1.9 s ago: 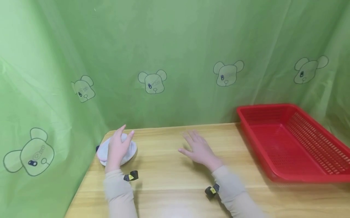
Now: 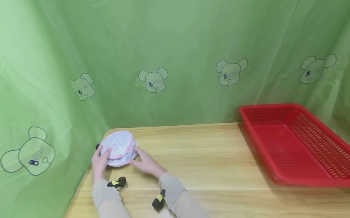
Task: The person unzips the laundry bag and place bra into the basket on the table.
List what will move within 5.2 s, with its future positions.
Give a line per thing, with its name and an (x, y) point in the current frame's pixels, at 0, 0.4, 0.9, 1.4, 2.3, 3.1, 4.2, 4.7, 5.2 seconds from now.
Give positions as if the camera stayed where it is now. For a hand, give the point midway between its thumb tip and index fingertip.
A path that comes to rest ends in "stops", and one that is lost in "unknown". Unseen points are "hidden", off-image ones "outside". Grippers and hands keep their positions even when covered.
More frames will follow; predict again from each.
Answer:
round white mesh laundry bag with pink zipper: (118, 148) (124, 147) (131, 145) (140, 145) (157, 144) (170, 146) (176, 146) stops
left hand: (115, 146) (121, 145) (128, 144) (138, 142) (156, 141) (168, 142) (174, 142) stops
right hand: (141, 151) (147, 149) (154, 148) (165, 147) (181, 151) (195, 152) (200, 152) (197, 156) (198, 157)

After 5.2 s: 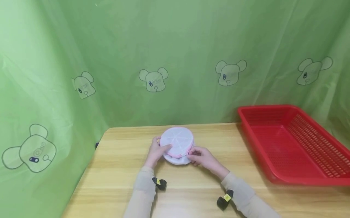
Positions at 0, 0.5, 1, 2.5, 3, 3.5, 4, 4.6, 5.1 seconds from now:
left hand: (175, 141) (175, 141) (176, 141) (174, 141) (180, 144) (187, 150) (188, 158) (186, 157) (185, 156)

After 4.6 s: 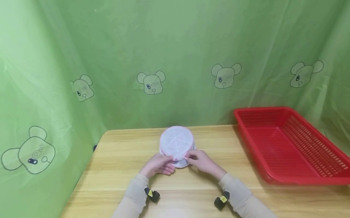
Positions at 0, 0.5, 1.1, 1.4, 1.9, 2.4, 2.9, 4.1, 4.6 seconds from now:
left hand: (183, 159) (182, 157) (181, 157) (181, 156) (179, 155) (179, 155) (177, 154) (176, 152) (178, 153)
right hand: (194, 159) (194, 159) (195, 159) (196, 158) (198, 156) (199, 155) (201, 154) (201, 155) (198, 157)

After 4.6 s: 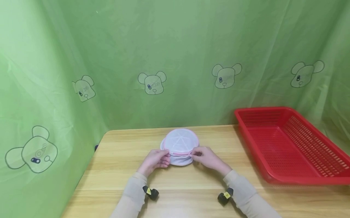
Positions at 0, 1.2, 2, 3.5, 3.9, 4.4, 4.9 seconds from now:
right hand: (199, 156) (195, 159) (195, 162) (198, 159) (199, 159) (201, 157) (202, 155)

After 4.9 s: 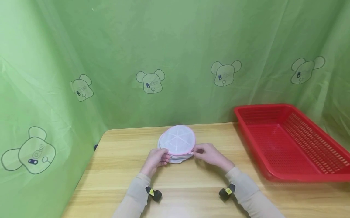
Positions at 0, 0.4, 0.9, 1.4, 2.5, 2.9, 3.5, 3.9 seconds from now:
left hand: (178, 152) (177, 151) (177, 151) (177, 150) (182, 151) (186, 154) stops
right hand: (201, 154) (202, 154) (202, 153) (200, 155) (196, 158) stops

